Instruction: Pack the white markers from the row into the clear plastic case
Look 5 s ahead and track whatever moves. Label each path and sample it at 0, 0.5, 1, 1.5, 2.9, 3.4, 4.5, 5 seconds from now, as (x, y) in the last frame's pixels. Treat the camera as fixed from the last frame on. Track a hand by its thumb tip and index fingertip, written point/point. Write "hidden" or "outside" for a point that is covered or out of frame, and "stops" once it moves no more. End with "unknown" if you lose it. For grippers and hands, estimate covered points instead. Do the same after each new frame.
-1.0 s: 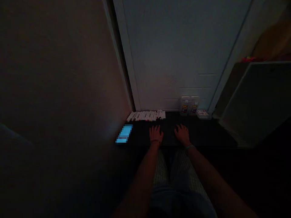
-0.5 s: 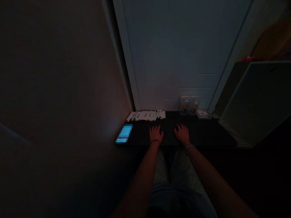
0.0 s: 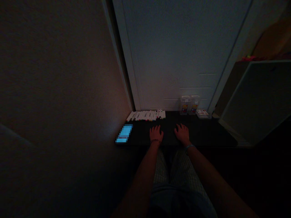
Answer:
clear plastic hinged case: (203, 113) (203, 113) (203, 113) (203, 113) (203, 113) (202, 113) (176, 126) (169, 130)
left hand: (162, 131)/(160, 126) (162, 131)/(160, 126) (162, 131)/(160, 126) (162, 131)/(160, 126) (161, 131)/(160, 127) (161, 131)/(160, 126) (162, 129)/(161, 123) (168, 135)/(167, 127)
right hand: (176, 129)/(178, 125) (176, 129)/(178, 124) (176, 129)/(178, 125) (176, 129)/(178, 124) (192, 121)/(193, 120) (201, 121)/(202, 113) (171, 134)/(168, 128) (179, 128)/(176, 127)

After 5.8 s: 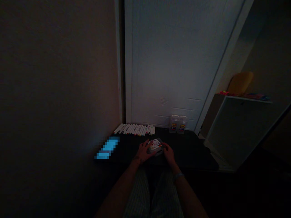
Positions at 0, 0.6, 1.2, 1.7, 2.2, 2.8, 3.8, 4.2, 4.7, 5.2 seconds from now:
left hand: (155, 153)/(153, 142) (149, 144)/(149, 139) (147, 145)/(146, 141) (152, 149)/(150, 144) (152, 149)/(150, 144) (152, 149)/(149, 146) (153, 149)/(150, 144) (157, 151)/(156, 142) (157, 157)/(158, 145) (157, 160)/(158, 148)
right hand: (165, 149)/(162, 144) (166, 146)/(163, 141) (159, 148)/(157, 141) (161, 143)/(159, 141) (162, 139)/(162, 142) (146, 144)/(147, 143) (151, 137)/(151, 137) (163, 145)/(160, 144) (163, 142)/(160, 141) (163, 145)/(160, 145)

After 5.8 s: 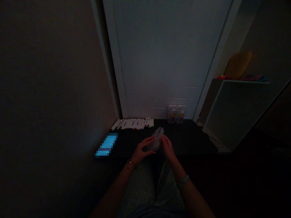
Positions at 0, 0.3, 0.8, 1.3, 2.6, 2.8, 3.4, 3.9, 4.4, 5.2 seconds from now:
left hand: (155, 153)/(156, 139) (154, 150)/(155, 139) (154, 147)/(155, 137) (139, 139)/(137, 133) (140, 145)/(142, 139) (141, 144)/(142, 138) (140, 144)/(141, 138) (140, 144)/(141, 137) (141, 144)/(141, 137) (145, 152)/(141, 136)
right hand: (162, 137)/(159, 137) (164, 137)/(160, 136) (164, 136)/(161, 138) (169, 135)/(167, 137) (173, 140)/(174, 139) stops

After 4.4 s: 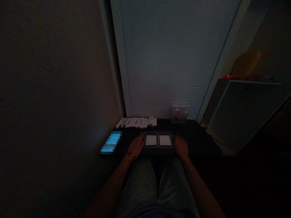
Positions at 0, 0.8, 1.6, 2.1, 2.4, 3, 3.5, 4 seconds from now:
clear plastic hinged case: (158, 140) (158, 140) (158, 139) (160, 138) (163, 136) stops
left hand: (143, 142)/(144, 136) (148, 151)/(144, 135) (147, 148)/(145, 131) (149, 147)/(148, 131) (154, 145)/(152, 130) (155, 144)/(153, 130) unknown
right hand: (177, 141)/(176, 137) (176, 140)/(175, 138) (173, 140)/(171, 134) (175, 138)/(173, 134) (178, 135)/(176, 132) (158, 122)/(159, 123) (157, 124)/(159, 123) (161, 122)/(162, 123)

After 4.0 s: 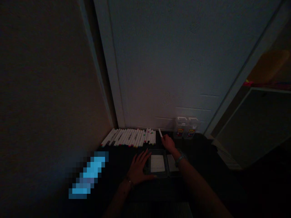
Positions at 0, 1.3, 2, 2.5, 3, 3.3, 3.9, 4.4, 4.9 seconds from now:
white marker: (161, 134) (152, 149) (158, 151) (155, 152) (153, 150) (157, 148) (159, 144) stops
left hand: (154, 178)/(151, 154) (149, 145)/(148, 140) (151, 146)/(152, 143) (151, 146)/(151, 143) (149, 145)/(147, 140) (150, 145)/(149, 143) (153, 145)/(152, 143) (153, 148)/(152, 145) (151, 146)/(151, 144)
right hand: (162, 138)/(163, 139) (156, 162)/(153, 154) (163, 158)/(161, 154) (157, 162)/(155, 156) (159, 159)/(156, 153) (166, 153)/(166, 150) (170, 144)/(167, 142) (170, 146)/(167, 145) (170, 146)/(167, 146)

